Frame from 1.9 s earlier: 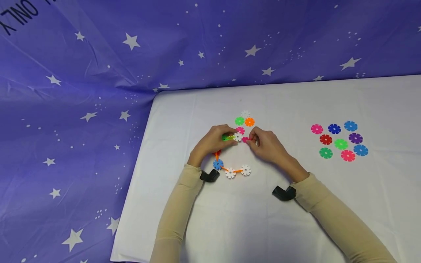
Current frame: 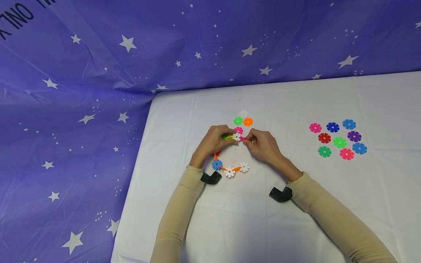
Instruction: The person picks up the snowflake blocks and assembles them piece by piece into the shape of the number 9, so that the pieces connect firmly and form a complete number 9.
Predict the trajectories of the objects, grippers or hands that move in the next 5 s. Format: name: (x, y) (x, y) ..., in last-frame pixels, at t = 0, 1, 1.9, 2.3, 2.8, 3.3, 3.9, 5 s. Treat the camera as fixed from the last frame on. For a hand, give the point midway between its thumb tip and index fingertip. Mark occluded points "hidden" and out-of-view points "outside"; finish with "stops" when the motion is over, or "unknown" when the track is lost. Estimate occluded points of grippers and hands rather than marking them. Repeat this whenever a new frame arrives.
pink snowflake block: (243, 139) (235, 139) stops
pink snowflake block: (239, 130) (239, 132) (244, 140) (244, 139) stops
left hand: (236, 139) (227, 139) (232, 136) (232, 135) (233, 135) (232, 134) (233, 135) (231, 137)
right hand: (245, 142) (239, 133) (245, 139) (244, 137) (242, 136) (242, 136) (244, 136) (249, 122)

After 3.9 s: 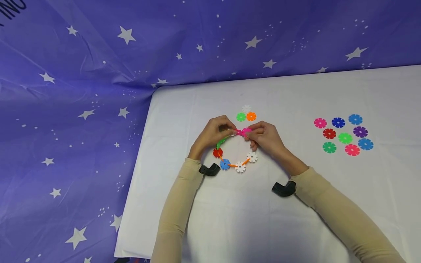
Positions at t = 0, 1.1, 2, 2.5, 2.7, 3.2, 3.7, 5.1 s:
pink snowflake block: (246, 132) (244, 133) (243, 132) (242, 131) (242, 131) (241, 131) (240, 131) (227, 124)
orange snowflake block: (251, 116) (251, 117) (251, 135) (251, 134) (249, 133) (248, 133) (248, 133) (235, 126)
light green snowflake block: (241, 117) (241, 117) (241, 117) (241, 117) (241, 117) (241, 117) (241, 117) (244, 130)
right hand: (247, 131) (252, 117) (253, 136) (253, 137) (250, 137) (249, 136) (247, 136) (244, 129)

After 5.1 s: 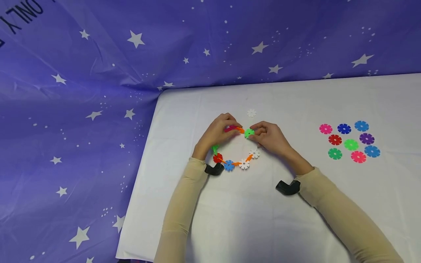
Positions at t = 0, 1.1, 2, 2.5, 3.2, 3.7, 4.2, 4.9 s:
white snowflake block: (252, 113) (252, 113) (252, 113) (251, 114) (255, 123) (253, 136) stops
left hand: (240, 130) (239, 130) (235, 129) (233, 130) (231, 129) (244, 131) stops
right hand: (249, 133) (248, 130) (247, 130) (250, 114) (258, 122) (254, 135) stops

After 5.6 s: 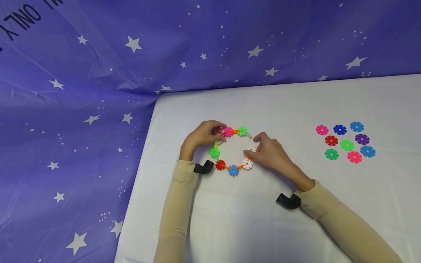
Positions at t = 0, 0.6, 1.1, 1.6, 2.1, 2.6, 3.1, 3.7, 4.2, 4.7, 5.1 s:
multicolored snowflake block assembly: (234, 150) (243, 153) (244, 154) (245, 154) (245, 154) stops
pink snowflake block: (228, 132) (231, 141) hidden hidden hidden hidden hidden hidden hidden hidden hidden
left hand: (225, 134) (239, 130) (246, 138) (247, 138) (243, 138) (244, 138) (244, 139) (244, 139) (244, 139) (247, 137) (247, 137)
right hand: (250, 146) (257, 138) stops

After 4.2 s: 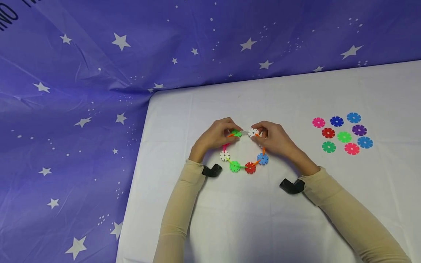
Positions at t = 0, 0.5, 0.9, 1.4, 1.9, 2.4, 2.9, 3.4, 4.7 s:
multicolored snowflake block assembly: (245, 150) (244, 150) (245, 150) (245, 151) (246, 152) (245, 151) (250, 149) (252, 151) (255, 152)
pink snowflake block: (225, 148) (225, 149) (226, 150) (226, 149) (226, 149) (226, 149) (236, 141) (246, 133) (266, 136)
pink snowflake block: hidden hidden hidden hidden hidden (228, 140) (236, 133) (254, 131) (272, 141)
orange snowflake block: (232, 135) hidden hidden hidden hidden (232, 137) (243, 131) (260, 134) (274, 149)
light green snowflake block: (237, 133) (235, 131) (234, 131) (234, 132) (236, 133) (238, 133) (250, 130) (266, 137) (275, 156)
white snowflake block: (245, 133) (245, 133) (245, 133) (245, 134) (245, 134) (245, 134) (257, 134) (270, 145) (270, 163)
left hand: (240, 135) (242, 133) (243, 133) (243, 134) (244, 134) (233, 136) (235, 134) (238, 135) (256, 133)
right hand: (253, 133) (252, 133) (252, 133) (252, 135) (251, 135) (258, 127) (261, 131) (275, 141) (317, 119)

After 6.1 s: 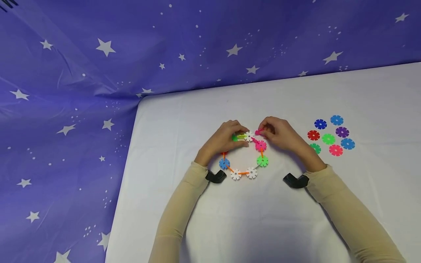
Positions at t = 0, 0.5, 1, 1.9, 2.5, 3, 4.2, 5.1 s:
pink snowflake block: (260, 132) (261, 129) (265, 125) (269, 122) stops
left hand: (248, 138) (235, 140) (234, 140) (236, 140) (235, 138) (235, 138) (236, 138) (243, 136)
right hand: (260, 132) (262, 127) (264, 124) (246, 136) (246, 136) (246, 135) (245, 136) (268, 121)

